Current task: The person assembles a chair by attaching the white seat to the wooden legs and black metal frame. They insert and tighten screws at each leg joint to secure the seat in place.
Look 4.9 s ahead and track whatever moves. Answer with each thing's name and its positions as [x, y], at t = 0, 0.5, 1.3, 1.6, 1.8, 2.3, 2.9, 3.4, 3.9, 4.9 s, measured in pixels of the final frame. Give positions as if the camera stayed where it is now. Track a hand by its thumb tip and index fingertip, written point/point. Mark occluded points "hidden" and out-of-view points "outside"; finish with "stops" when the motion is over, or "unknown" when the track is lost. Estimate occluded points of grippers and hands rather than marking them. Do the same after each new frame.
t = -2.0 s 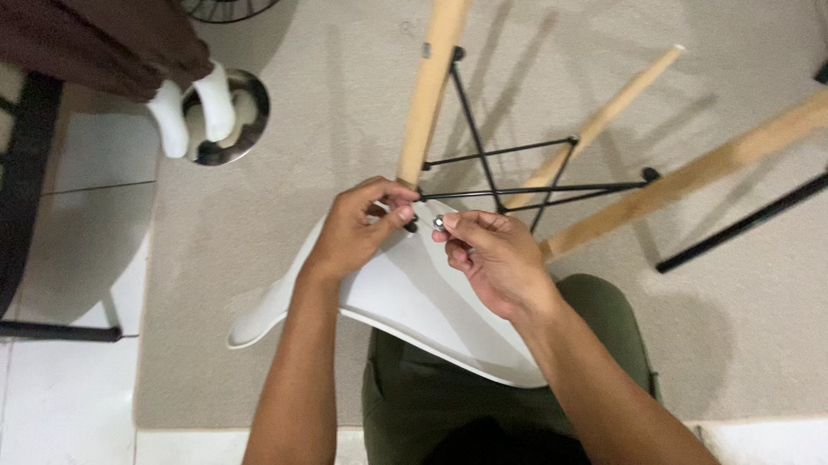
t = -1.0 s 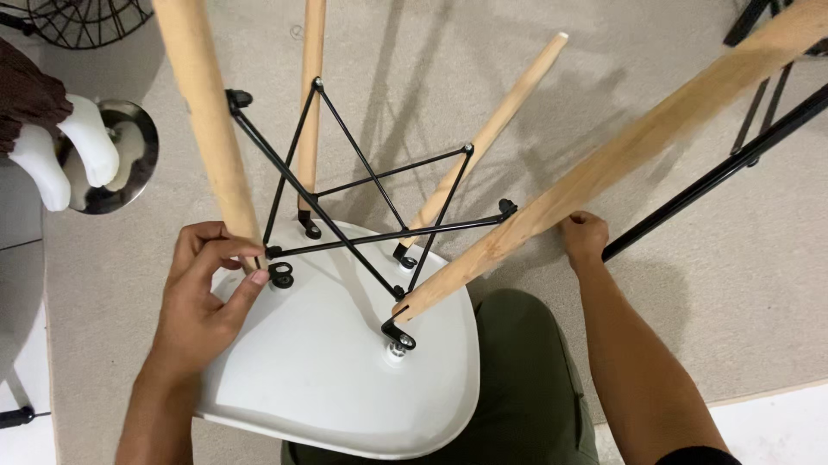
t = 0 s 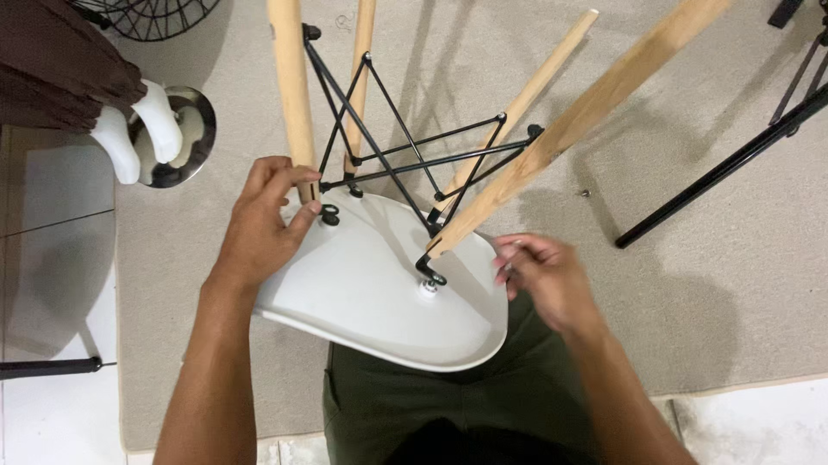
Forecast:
white chair with wooden legs and black frame: [382, 226] [392, 220] [390, 202] stops
silver Allen key: [510, 256] hidden hidden [467, 257] [464, 252] [483, 249] [470, 251] [460, 252] [457, 254] [452, 257]
left hand: [320, 210]/[318, 182] [376, 259]/[377, 238] [432, 262]/[430, 251] stops
right hand: [505, 253]/[494, 245] [459, 282]/[457, 271] [479, 268]/[463, 253] [469, 267]/[466, 258] [473, 260]/[464, 251] [471, 255]/[468, 248] [487, 260]/[485, 255] [461, 255]/[464, 254] [453, 257]/[459, 258] [452, 262]/[458, 263]

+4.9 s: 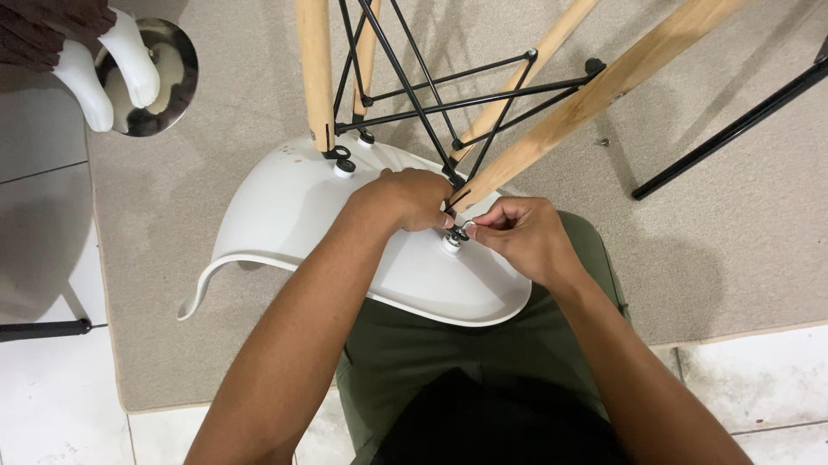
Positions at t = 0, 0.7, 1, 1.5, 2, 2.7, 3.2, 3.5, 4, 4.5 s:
right hand: [471, 230]/[477, 231] [474, 224]/[465, 215] [470, 223]/[464, 213] [488, 221]/[487, 217] [478, 226]/[481, 220] [480, 226]/[472, 215] [471, 219]/[467, 212] [475, 220]/[471, 210] [480, 212]/[477, 203] [481, 225]/[481, 218]

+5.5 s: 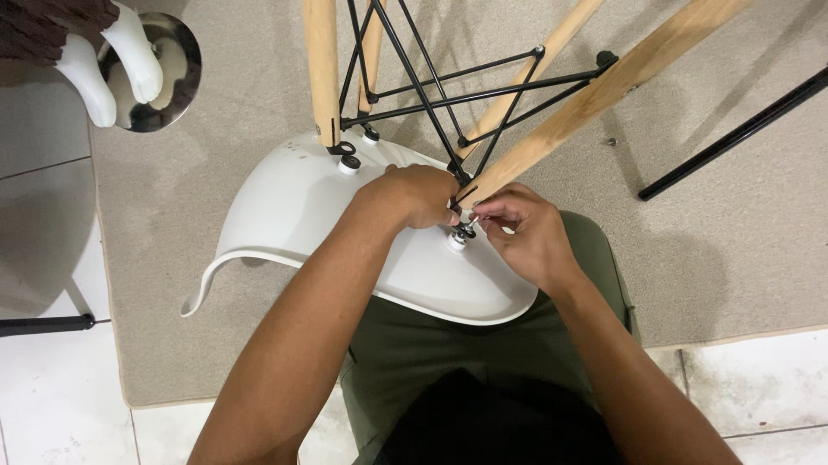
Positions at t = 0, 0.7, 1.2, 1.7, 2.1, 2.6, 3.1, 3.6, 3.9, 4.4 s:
right hand: [484, 224]/[473, 212] [486, 209]/[487, 196] [494, 226]/[488, 211] [486, 226]/[485, 216] [479, 225]/[481, 217] [483, 224]/[488, 221] [486, 229]/[485, 216] [479, 213]/[472, 207] [479, 212]/[478, 206] [492, 226]/[491, 212]

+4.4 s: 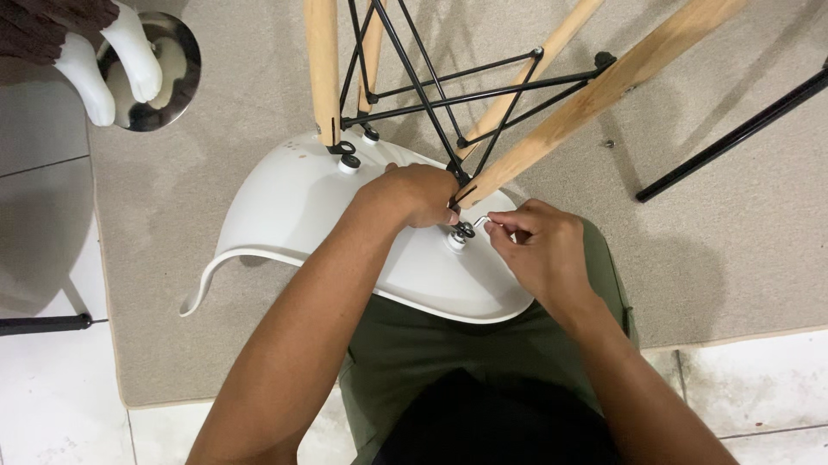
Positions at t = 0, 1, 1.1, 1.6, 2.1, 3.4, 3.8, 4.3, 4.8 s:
right hand: [492, 229]/[491, 215] [478, 225]/[483, 218] [480, 224]/[482, 216] [480, 227]/[481, 215] [480, 216]/[476, 211] [486, 224]/[489, 214] [480, 226]/[482, 217] [482, 224]/[483, 212] [487, 226]/[485, 212]

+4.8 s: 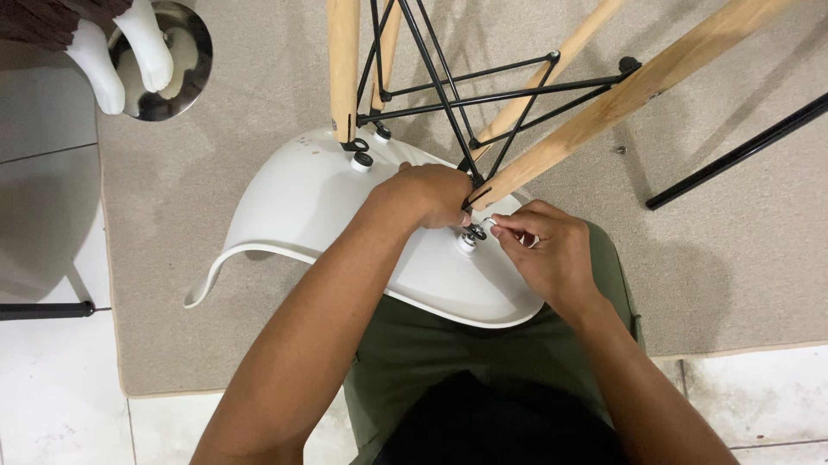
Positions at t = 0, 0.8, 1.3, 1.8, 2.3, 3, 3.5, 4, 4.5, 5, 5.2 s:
silver Allen key: [493, 221] [495, 215] [498, 223] [492, 223] [484, 226] [475, 230] [474, 222] [483, 227] [485, 224] stops
right hand: [495, 231]/[494, 217] [499, 210]/[497, 205] [504, 229]/[505, 218] [495, 231]/[495, 224] [484, 231]/[487, 220] [476, 233]/[481, 220] [480, 226]/[476, 216] [493, 229]/[486, 226] [494, 248]/[491, 226] [503, 223]/[495, 218] [499, 219]/[491, 215]

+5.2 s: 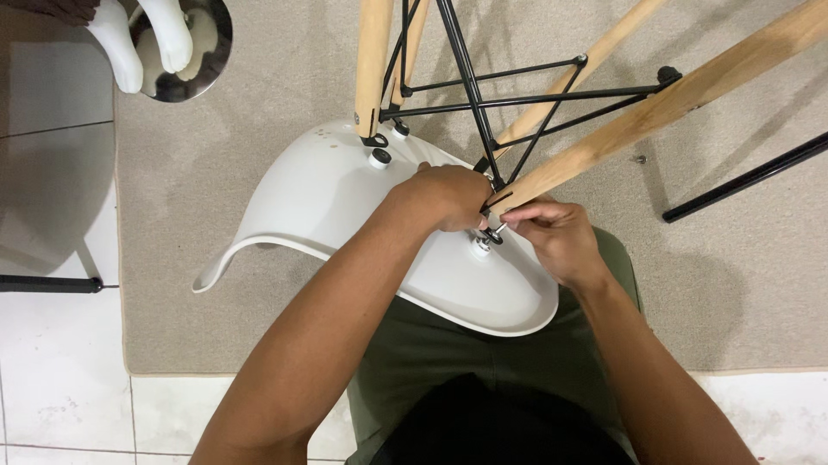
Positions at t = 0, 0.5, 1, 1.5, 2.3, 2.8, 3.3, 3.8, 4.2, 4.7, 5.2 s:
silver Allen key: [502, 226] [502, 220] [507, 218] [526, 221] [534, 223] [506, 224] [501, 229] [497, 235] [499, 231] [503, 224] [497, 222]
right hand: [512, 224]/[506, 220] [505, 216]/[507, 211] [509, 214]/[507, 204] [539, 231]/[542, 220] [528, 237]/[532, 217] [509, 224]/[511, 217] [507, 229]/[504, 221] [499, 237]/[497, 227] [500, 245]/[503, 233] [522, 234]/[510, 220] [499, 217]/[498, 211]

